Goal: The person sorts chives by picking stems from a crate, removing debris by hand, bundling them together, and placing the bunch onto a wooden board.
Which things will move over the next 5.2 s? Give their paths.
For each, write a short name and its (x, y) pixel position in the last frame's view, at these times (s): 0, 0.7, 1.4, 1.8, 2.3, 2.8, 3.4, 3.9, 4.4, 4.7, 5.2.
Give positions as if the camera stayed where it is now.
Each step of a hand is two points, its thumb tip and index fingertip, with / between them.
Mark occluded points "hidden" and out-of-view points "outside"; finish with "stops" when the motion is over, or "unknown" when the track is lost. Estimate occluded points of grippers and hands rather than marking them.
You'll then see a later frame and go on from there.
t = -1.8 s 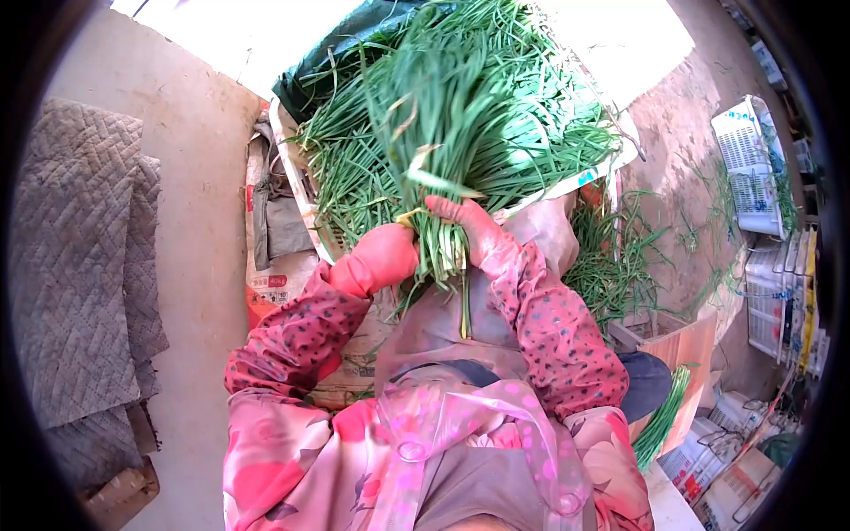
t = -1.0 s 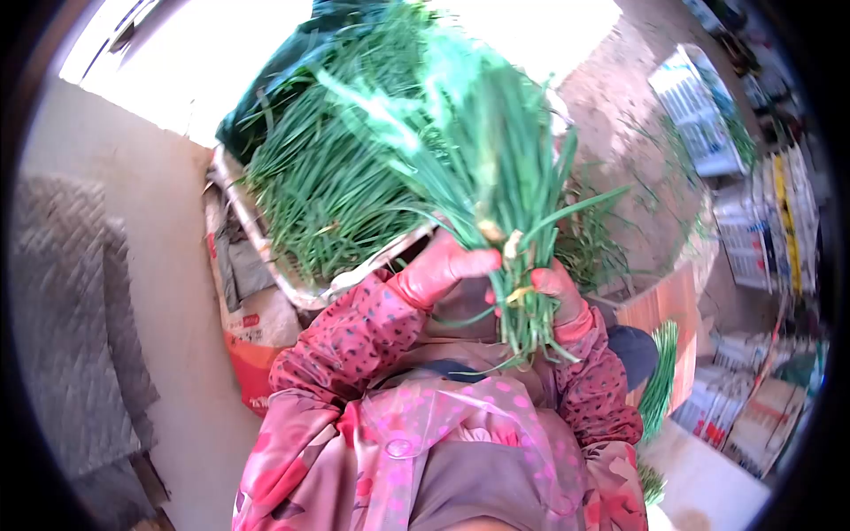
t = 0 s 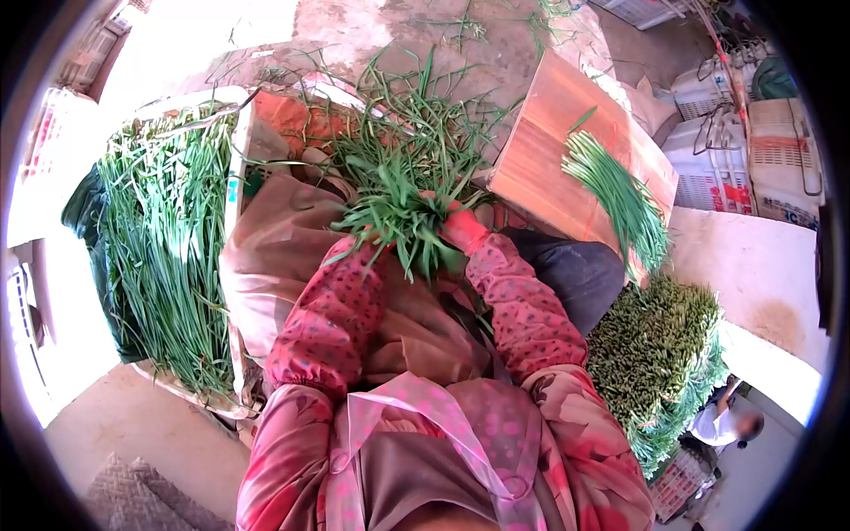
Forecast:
bunch of green chives: (401, 206) (406, 158) (378, 257) (329, 321) (321, 341) (349, 361) (337, 351) (330, 340) (277, 313) stops
handful of loose chive leaves: hidden hidden hidden hidden hidden hidden hidden (442, 235) (436, 229) (358, 270) (440, 242)
left hand: (418, 208)/(416, 188) (390, 236)/(398, 228) (382, 258)/(407, 249) (333, 401)/(352, 381) (328, 434)/(331, 414) (309, 423)/(304, 391) (292, 434)/(299, 418) (308, 424)/(308, 406) (272, 387)/(271, 398) (273, 389)/(272, 394) (274, 384)/(275, 390)
right hand: (429, 195)/(413, 189) (396, 170)/(403, 150) (409, 344)/(392, 309) (384, 257)/(388, 239) (343, 279)/(357, 259) (277, 361)/(257, 331) (380, 291)/(379, 299) (446, 221)/(440, 227) (420, 206)/(414, 222) (336, 271)/(341, 271) (420, 241)/(406, 248)

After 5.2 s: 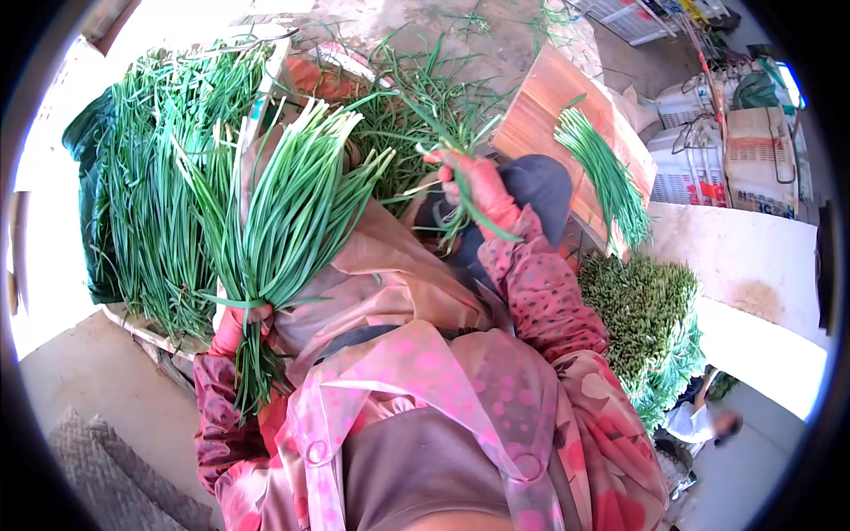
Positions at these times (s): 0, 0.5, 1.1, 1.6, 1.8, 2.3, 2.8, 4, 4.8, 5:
bunch of green chives: (282, 226) (281, 224) (278, 241) (281, 255) (283, 255) (291, 244) (301, 244) (302, 254) (307, 252) (310, 256)
handful of loose chive leaves: (458, 159) (473, 131) hidden hidden hidden hidden hidden hidden hidden hidden
left hand: (264, 308)/(262, 319) (263, 309)/(263, 313) (259, 326)/(257, 335) (256, 340)/(257, 338) (258, 336)/(257, 336) (265, 322)/(261, 318) (260, 309)/(259, 313) (270, 321)/(268, 311) (275, 320)/(274, 299) (278, 325)/(278, 306)
right hand: (441, 155)/(425, 164) (460, 71)/(453, 80) (386, 154)/(382, 154) (385, 185)/(388, 178) (360, 210)/(363, 191) (353, 145)/(350, 142) (381, 209)/(381, 190) (434, 115)/(455, 95) (341, 151)/(346, 159) (416, 117)/(415, 126)

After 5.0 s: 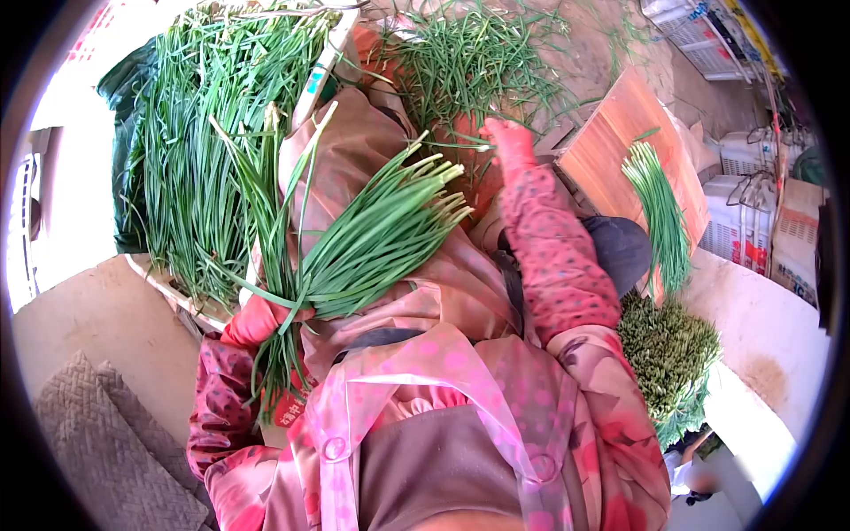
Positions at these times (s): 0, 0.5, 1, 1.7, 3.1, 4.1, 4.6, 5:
bunch of green chives: (352, 250) (357, 249) (377, 209) (361, 268) (371, 263) (346, 241) (342, 251) (347, 244)
left hand: (308, 316)/(310, 295) (298, 316)/(304, 293) (330, 298)/(338, 270) (333, 342)/(334, 331) (334, 342)/(337, 338) (310, 325)/(312, 312) (314, 326)/(314, 313) (321, 325)/(323, 300)
right hand: (486, 118)/(483, 126) (479, 125)/(473, 130) (464, 161)/(447, 155) (393, 191)/(402, 182) (461, 121)/(459, 130) (495, 115)/(483, 124) (405, 177)/(412, 170) (419, 143)/(420, 109)

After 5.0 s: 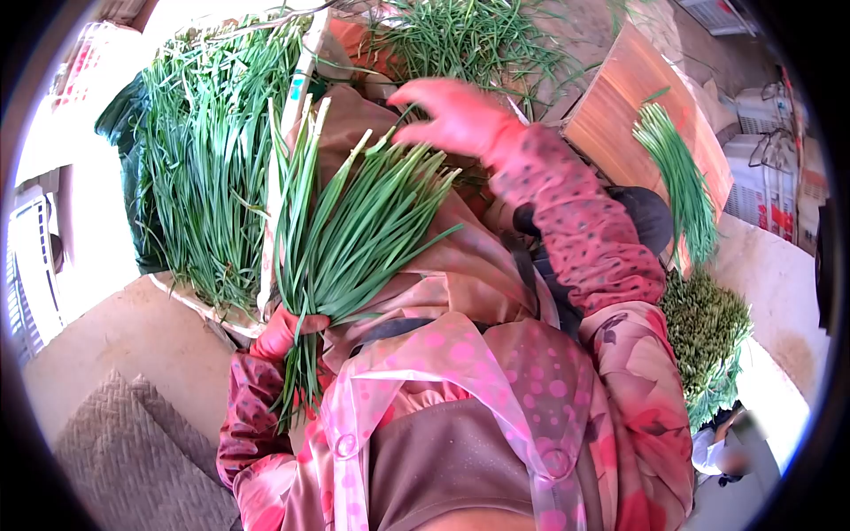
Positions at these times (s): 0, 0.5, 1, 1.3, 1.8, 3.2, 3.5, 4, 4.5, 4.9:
bunch of green chives: (348, 242) (356, 243) (355, 247) (353, 249) (351, 250) (400, 245) (410, 248) (422, 267) (405, 270) (409, 265)
left hand: (327, 324)/(331, 299) (329, 325)/(336, 307) (328, 326)/(336, 307) (333, 328)/(343, 308) (330, 330)/(338, 316) (327, 355)/(323, 302) (369, 224)/(368, 154) (410, 289)/(414, 266) (395, 289)/(393, 266) (398, 286)/(393, 262)
right hand: (402, 134)/(400, 99) (398, 159)/(411, 145) (406, 207)/(411, 198) (400, 228)/(403, 208) (397, 198)/(395, 208) (401, 151)/(372, 146) (415, 154)/(379, 144) (470, 151)/(448, 150) (452, 199)/(455, 199) (471, 227)/(488, 230)

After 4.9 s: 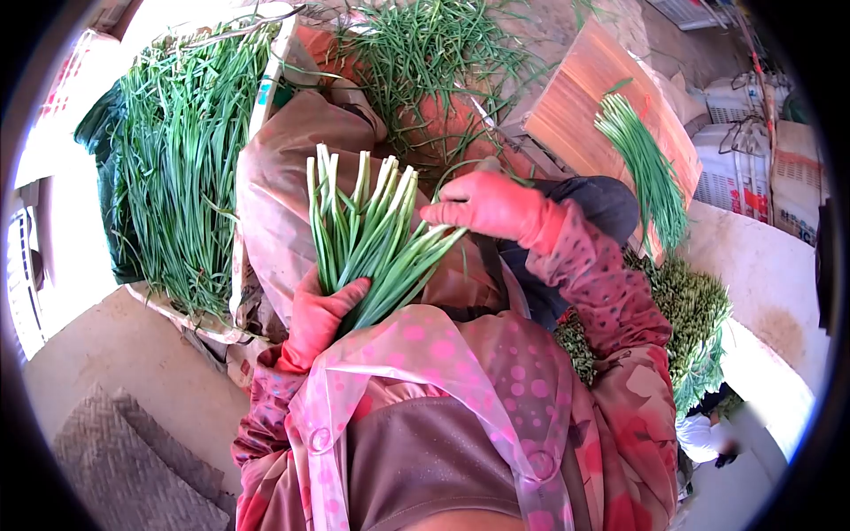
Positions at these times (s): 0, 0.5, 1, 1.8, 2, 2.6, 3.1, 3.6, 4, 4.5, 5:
bunch of green chives: (372, 259) (376, 263) (378, 263) (365, 265) (367, 269) (361, 265) (359, 257) (370, 265) (365, 266) (353, 273) (472, 108)
left hand: (362, 279)/(356, 257) (369, 277)/(366, 255) (357, 267)/(369, 255) (341, 272)/(350, 258) (340, 275)/(348, 261) (338, 275)/(341, 259) (356, 247)/(359, 231) (399, 209)/(418, 204) (401, 205)/(417, 205) (386, 209)/(396, 221) (342, 261)/(354, 249)
right hand: (429, 217)/(448, 221) (361, 210)/(368, 207) (359, 184)/(339, 153) (429, 221)/(451, 215) (440, 179)/(446, 201) (470, 180)/(459, 178) (371, 144)/(367, 125) (417, 139)/(405, 109) (477, 131)/(461, 116) (377, 191)/(384, 153) outside

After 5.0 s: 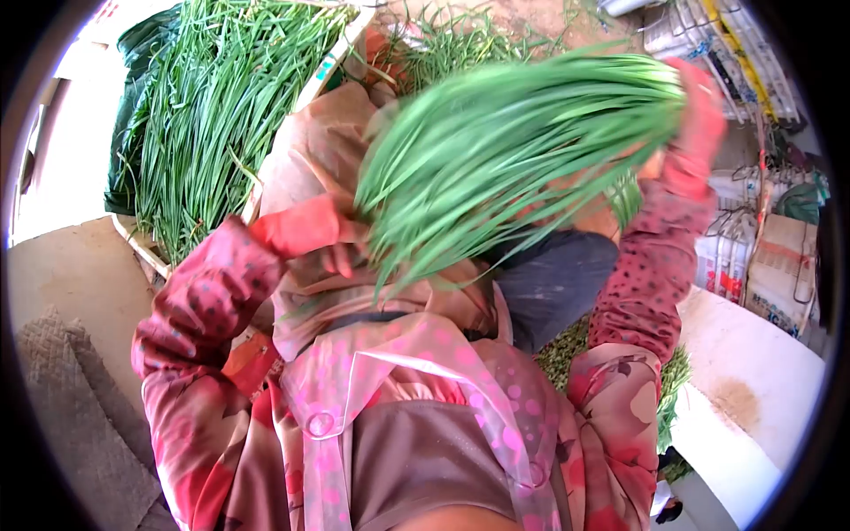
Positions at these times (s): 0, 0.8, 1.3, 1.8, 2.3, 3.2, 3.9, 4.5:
bunch of green chives: (518, 146) (521, 144) (490, 115) (516, 127) (544, 257) (446, 283) (449, 279) (505, 294)
left hand: (369, 247)/(377, 241) (473, 124)/(516, 201) (461, 187)/(479, 207) (466, 218)/(483, 218) (470, 183)/(514, 164) (407, 191)/(438, 181) (475, 185)/(470, 191) (518, 267)/(523, 232)
right hand: (676, 65)/(669, 58) (530, 85)/(541, 86) (435, 248)/(433, 234) (414, 219)/(418, 198) (458, 106)/(475, 83) (467, 332)/(441, 261) (473, 330)/(450, 259) (509, 339)/(485, 274)

